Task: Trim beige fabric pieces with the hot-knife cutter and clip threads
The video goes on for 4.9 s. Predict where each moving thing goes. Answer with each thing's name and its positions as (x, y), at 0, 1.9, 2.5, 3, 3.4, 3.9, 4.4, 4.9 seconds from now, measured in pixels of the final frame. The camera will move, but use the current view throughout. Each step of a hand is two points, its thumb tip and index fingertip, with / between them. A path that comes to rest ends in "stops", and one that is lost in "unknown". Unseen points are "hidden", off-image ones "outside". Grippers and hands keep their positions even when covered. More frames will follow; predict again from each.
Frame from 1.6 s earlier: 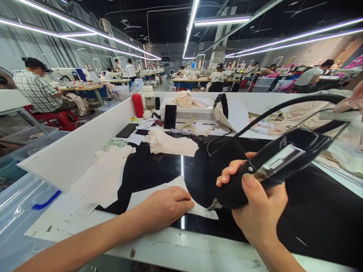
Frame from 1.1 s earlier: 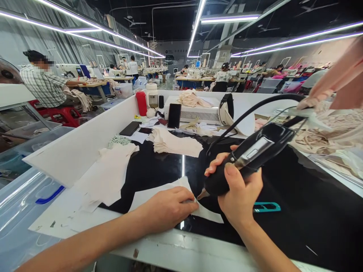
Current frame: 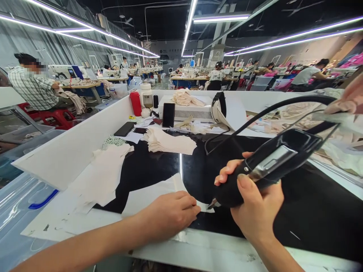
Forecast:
black hot-knife cutter: (268, 165) hidden (265, 139) stops
beige fabric piece: (166, 195) (177, 193) (186, 208) (192, 210) (184, 215) (171, 218) (169, 219) (168, 192)
left hand: (196, 216)/(200, 213) (189, 190)/(184, 191) (200, 203)/(199, 190) (205, 256)/(190, 231) (193, 217)/(181, 225) (175, 200)/(175, 206) (167, 188)/(161, 202) (156, 164)/(159, 170)

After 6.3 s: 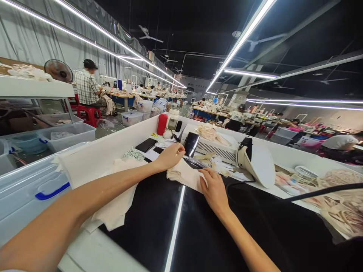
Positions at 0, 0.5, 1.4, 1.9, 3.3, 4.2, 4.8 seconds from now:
beige fabric piece: (116, 200) (116, 200) (116, 200) (102, 199) hidden hidden hidden
left hand: (184, 153)/(185, 151) (181, 165)/(183, 159) (123, 172)/(119, 179) (121, 174)/(121, 179) outside outside unknown
right hand: (203, 177)/(198, 171) (197, 183)/(195, 175) (194, 184)/(195, 181) (196, 185)/(195, 184) outside outside outside

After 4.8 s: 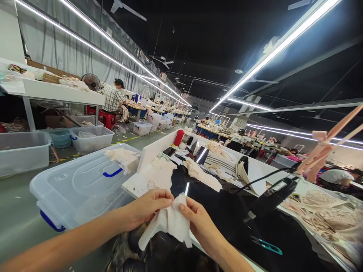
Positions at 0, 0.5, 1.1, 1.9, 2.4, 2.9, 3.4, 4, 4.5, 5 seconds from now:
beige fabric piece: (169, 222) (171, 234) (177, 217) (190, 214) (190, 205) (199, 190) (201, 207) (198, 204) (197, 203) (195, 203)
left hand: (178, 203)/(172, 205) (181, 200)/(172, 209) (193, 192)/(181, 201) (201, 191)/(191, 200) (205, 187)/(196, 195) (207, 177)/(203, 183) (206, 229)/(198, 214) (206, 220)/(204, 213) (208, 220)/(207, 214) (206, 222)/(208, 217)
right hand: (179, 205)/(173, 207) (179, 202)/(181, 211) (185, 219)/(181, 224) (199, 218)/(195, 226) (202, 212)/(198, 221) (206, 201)/(206, 211) (216, 200)/(207, 195) (219, 208)/(205, 200) unknown

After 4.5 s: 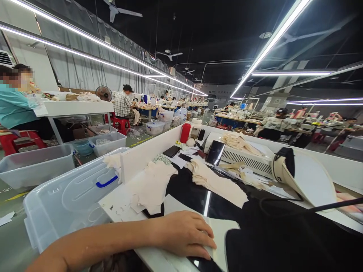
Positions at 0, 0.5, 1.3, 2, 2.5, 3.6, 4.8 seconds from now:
black hot-knife cutter: hidden hidden (350, 256) (335, 263) (327, 263) (323, 260) (330, 262)
left hand: (215, 265)/(216, 249) (212, 268)/(217, 257) outside/(214, 267) outside outside (215, 265)/outside (218, 262)/(217, 266)

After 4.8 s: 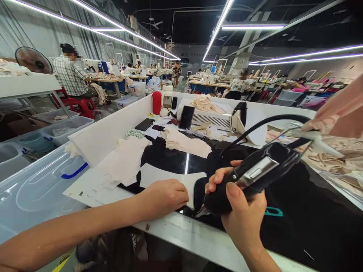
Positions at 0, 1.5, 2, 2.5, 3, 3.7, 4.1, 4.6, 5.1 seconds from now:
black hot-knife cutter: (252, 175) (246, 170) (240, 171) (242, 172) (242, 171) (249, 169) stops
left hand: (186, 201)/(186, 204) (187, 204)/(190, 207) (189, 201)/(189, 201) (188, 199)/(189, 201) (189, 203)/(189, 205) (189, 209)/(191, 202) stops
right hand: (223, 178)/(233, 165) (219, 171)/(231, 160) stops

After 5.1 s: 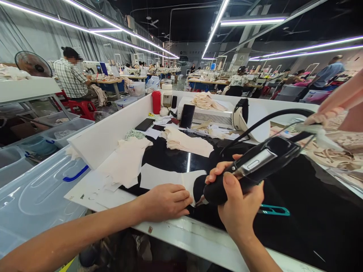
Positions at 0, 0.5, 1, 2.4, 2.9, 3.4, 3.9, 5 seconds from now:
black hot-knife cutter: (252, 168) (249, 166) (246, 166) (244, 167) (242, 178) (242, 181) (274, 154) (264, 152)
beige fabric piece: (171, 181) (170, 181) (170, 180) (170, 180) (170, 184) (169, 184) (170, 188) (164, 186)
left hand: (192, 212)/(193, 201) (192, 210)/(193, 202) (190, 210)/(194, 201) (188, 208)/(193, 198) (189, 218)/(193, 207) (189, 221)/(191, 207) (186, 225)/(192, 212) (206, 204)/(206, 192)
right hand: (222, 169)/(236, 158) (222, 168)/(234, 158) (221, 165)/(230, 163) (217, 167)/(227, 166) (219, 177)/(230, 167) (221, 177)/(230, 168) (246, 151)/(257, 146) (241, 149)/(252, 143)

